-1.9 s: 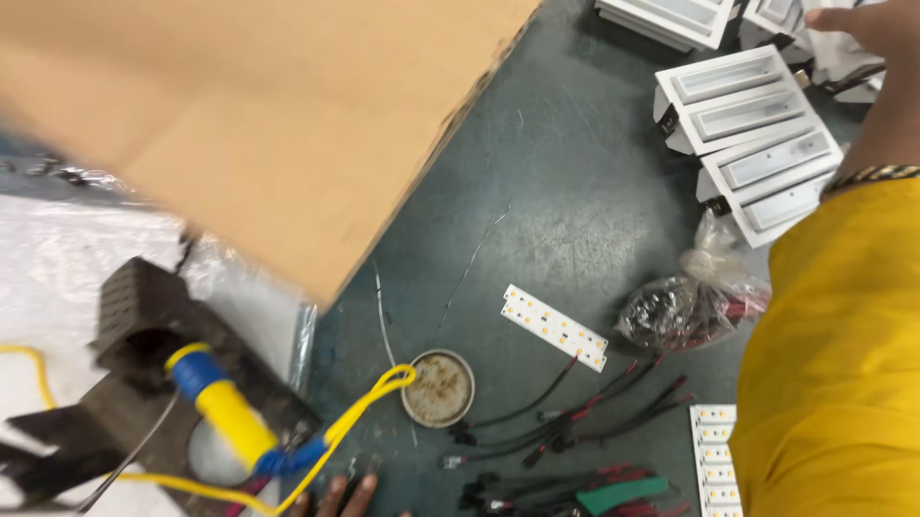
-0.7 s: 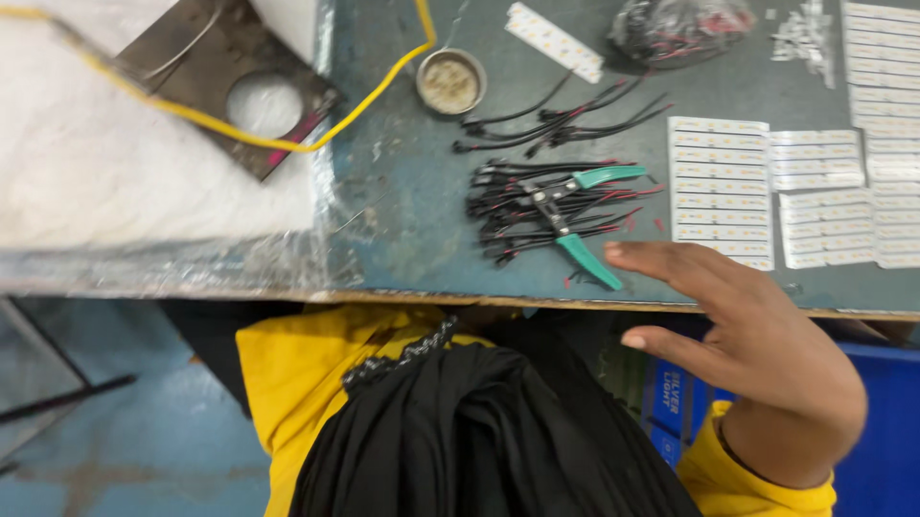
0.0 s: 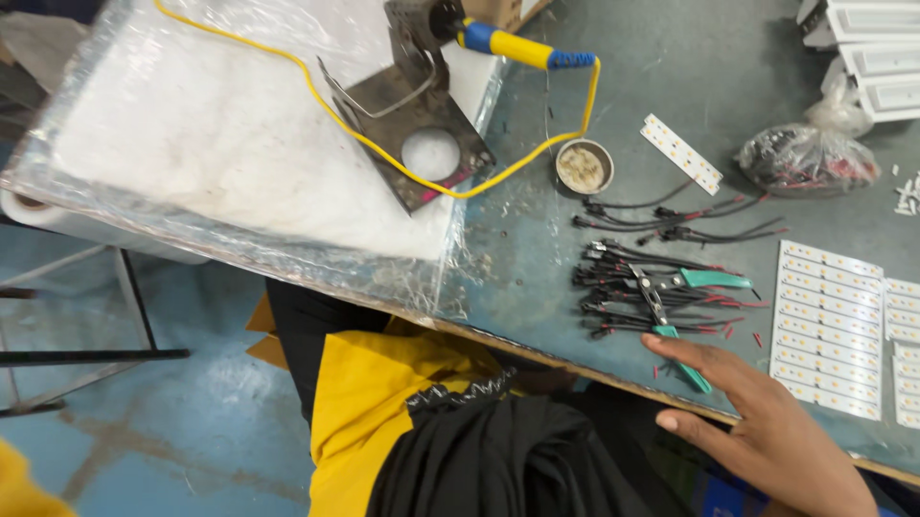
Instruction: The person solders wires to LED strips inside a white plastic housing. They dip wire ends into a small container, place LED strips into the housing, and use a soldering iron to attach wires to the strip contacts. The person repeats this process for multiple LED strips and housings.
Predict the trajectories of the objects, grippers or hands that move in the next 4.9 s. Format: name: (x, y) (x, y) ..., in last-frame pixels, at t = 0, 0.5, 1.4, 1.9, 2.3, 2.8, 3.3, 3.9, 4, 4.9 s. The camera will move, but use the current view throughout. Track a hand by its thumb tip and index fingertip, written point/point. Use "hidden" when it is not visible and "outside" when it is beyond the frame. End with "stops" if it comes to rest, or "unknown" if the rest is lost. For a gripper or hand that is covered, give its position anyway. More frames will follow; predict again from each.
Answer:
white plastic light housing: (891, 82) (891, 82) (891, 82) (890, 86) (898, 106) (763, 254) (474, 320) (488, 307) (492, 309) (520, 284)
black connector wire with red tip: hidden hidden hidden hidden hidden hidden hidden (774, 208) (852, 253) (623, 423)
left hand: (388, 242)/(381, 195) (98, 230)/(58, 159) (283, 277)/(278, 154) (541, 351)/(552, 323) (549, 353)/(545, 331) (581, 339)/(614, 318) (446, 360)/(440, 308) (462, 361)/(465, 322) (468, 363)/(472, 321) (518, 356)/(510, 298)
right hand: (663, 420)/(655, 341) (657, 407)/(649, 339) (641, 405)/(637, 325) outside (919, 95)/outside (822, 259)/(842, 186) (631, 210)/(623, 202) (762, 204)/(773, 192) (794, 263)/(813, 250) (604, 406)/(637, 420)

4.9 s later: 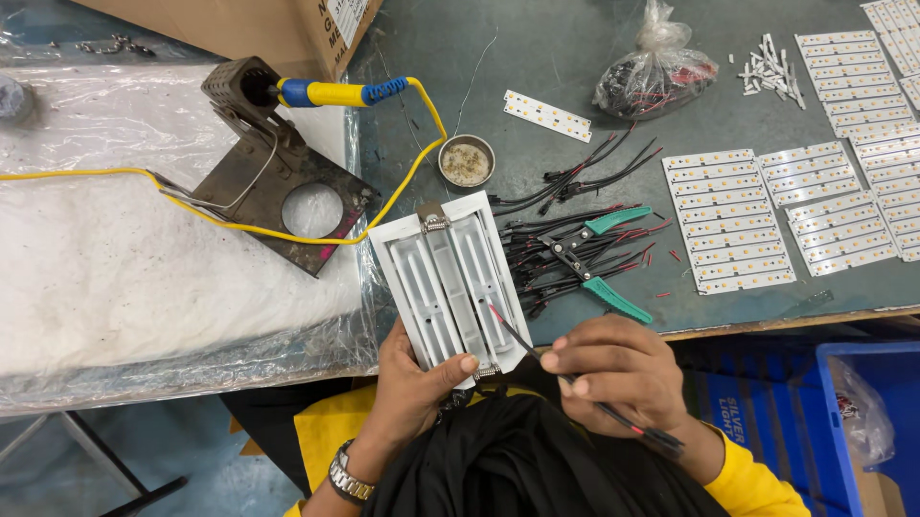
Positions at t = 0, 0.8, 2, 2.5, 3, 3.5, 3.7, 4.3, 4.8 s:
white plastic light housing: (450, 290) (428, 286) (423, 290) (430, 298) (445, 319) (453, 299) (464, 293) stops
black connector wire with red tip: (575, 383) (549, 395) (489, 353) (475, 338) (486, 342) (511, 318) (525, 308) stops
black connector wire with red tip: hidden hidden hidden hidden (521, 191) (655, 273) (624, 334) (541, 396) (534, 404)
left hand: (474, 357)/(450, 305) (470, 370)/(434, 315) (459, 374)/(423, 324) (461, 380)/(429, 323) (465, 392)/(443, 325) (498, 380)/(460, 298) (509, 379)/(477, 291) (510, 385)/(475, 303) (504, 392)/(466, 310)
right hand: (557, 374)/(582, 378) (531, 388)/(550, 394) (471, 364)/(493, 343) (561, 250)/(567, 239) (544, 188)/(546, 185) (638, 270)/(661, 246) (602, 336)/(633, 325) (523, 387)/(546, 397) (515, 406)/(529, 406)

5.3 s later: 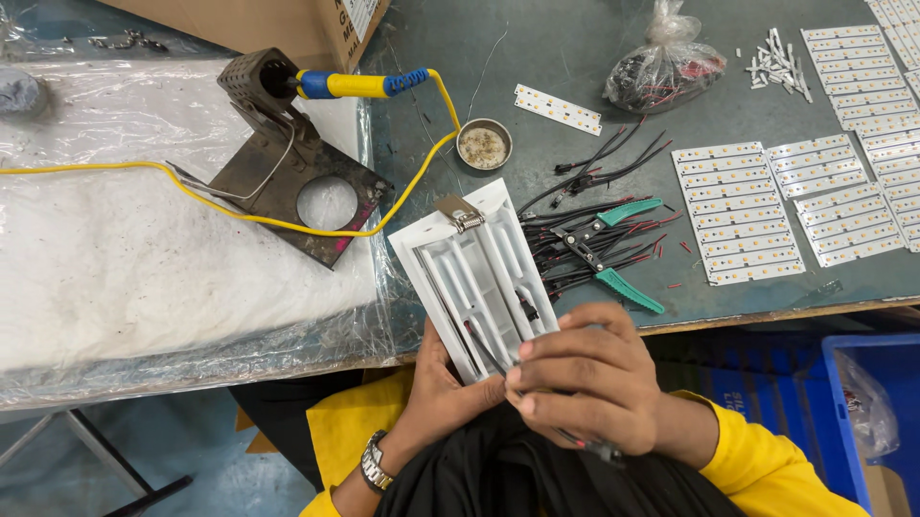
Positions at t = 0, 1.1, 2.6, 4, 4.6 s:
white plastic light housing: (473, 281) (488, 283) (417, 285) (431, 296) (431, 296)
black connector wire with red tip: (526, 304) (536, 304) (350, 256) hidden (418, 222)
black connector wire with red tip: (520, 392) (484, 331) hidden (433, 241) (469, 246)
left hand: (507, 382)/(470, 301) (516, 375)/(482, 295) (390, 340)/(423, 295) (434, 255)/(428, 218) (474, 254)/(478, 243)
right hand: (514, 399)/(527, 398) (520, 440)/(570, 362) (505, 225)/(492, 217) (445, 234)/(439, 219) (495, 242)/(489, 219)

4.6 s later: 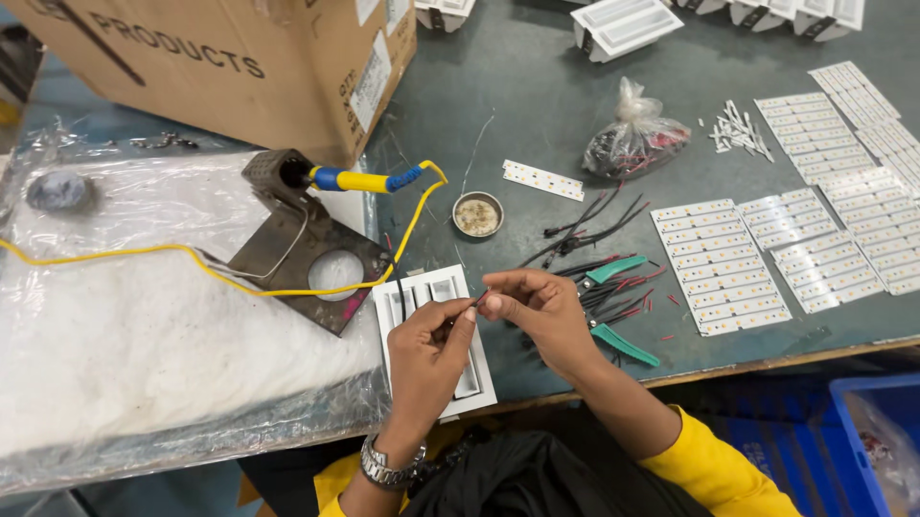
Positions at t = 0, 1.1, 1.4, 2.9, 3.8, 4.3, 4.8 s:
black connector wire with red tip: (467, 307) (477, 334) (476, 334) (485, 346) (483, 348) (490, 364) (493, 364)
small round metal flux tin: (476, 215) (476, 215) (476, 215) (531, 258) (525, 239) (542, 326) (537, 330)
left hand: (472, 316)/(475, 304) (486, 342)/(484, 334) (483, 341)/(481, 337) (489, 352)/(491, 348) (483, 356)/(484, 354) (488, 367)/(488, 373) (490, 369)/(492, 375)
right hand: (492, 303)/(485, 280) (499, 327)/(492, 326) (497, 334)/(491, 328) (516, 297)/(555, 200) (518, 278)/(509, 190) (528, 366)/(570, 308) (522, 364)/(562, 325)

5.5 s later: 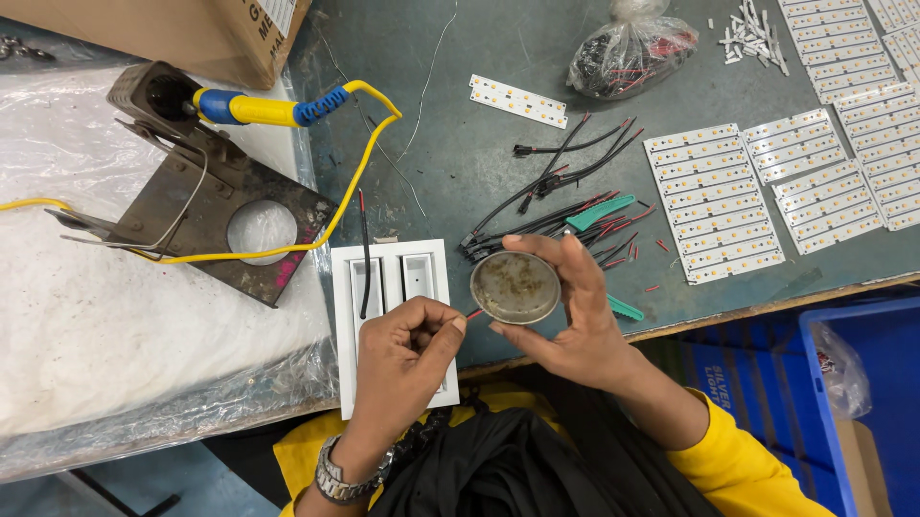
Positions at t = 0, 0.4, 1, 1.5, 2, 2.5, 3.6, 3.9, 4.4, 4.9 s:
black connector wire with red tip: (463, 319) (464, 319) (462, 317) (463, 315) (463, 312) (460, 303) (384, 315) (376, 316) (390, 313) (384, 322)
small round metal flux tin: (515, 287) (516, 288) (521, 282) (518, 283) (518, 286) (541, 230) (431, 166) stops
white LED strip: (517, 101) (517, 101) (517, 101) (517, 101) (517, 101) hidden (515, 91) (525, 94) (492, 320) (417, 334)
left hand: (457, 325)/(459, 331) (458, 323)/(460, 329) (455, 323)/(457, 327) (459, 323)/(460, 323) (458, 322)/(457, 320) (457, 312)/(456, 313) (373, 319)/(377, 307) (360, 324)/(366, 316) (378, 326)/(382, 315) (382, 338)/(366, 324)
right hand: (498, 330)/(569, 237) (503, 330)/(570, 232) (505, 327)/(576, 222) (505, 332)/(573, 215) (507, 335)/(571, 213) (525, 277)/(596, 146) (533, 108)/(527, 60) (538, 106)/(535, 79) (529, 288)/(510, 280) (445, 332)/(435, 319)

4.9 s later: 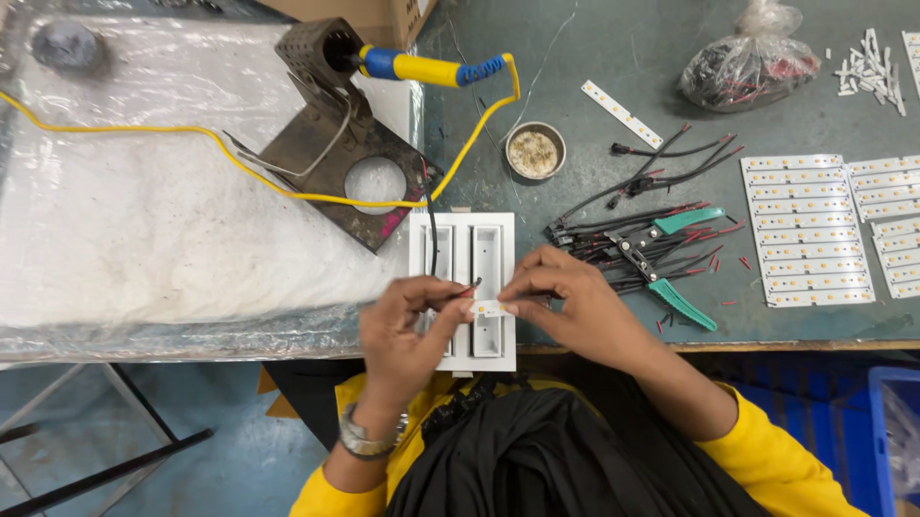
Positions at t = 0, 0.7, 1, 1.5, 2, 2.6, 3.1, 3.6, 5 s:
white LED strip: (490, 307) (485, 315) (479, 324) (499, 311) stops
yellow and blue soldering iron: (423, 69) (423, 69) (423, 69) (423, 69) (456, 47) (765, 212) (763, 241) (747, 297) (702, 351)
left hand: (462, 303)/(449, 287) (475, 284)/(471, 272) (458, 284)/(460, 273) (444, 291)/(448, 284) (452, 314)/(450, 309) (480, 349)/(477, 341) stops
right hand: (514, 312)/(507, 298) (517, 318)/(499, 298) (517, 318)/(497, 302) (450, 140)/(451, 66) (401, 66)/(410, 45) (744, 201)/(710, 163) (746, 241)/(708, 254) (683, 304)/(668, 290) (619, 346)/(618, 331)

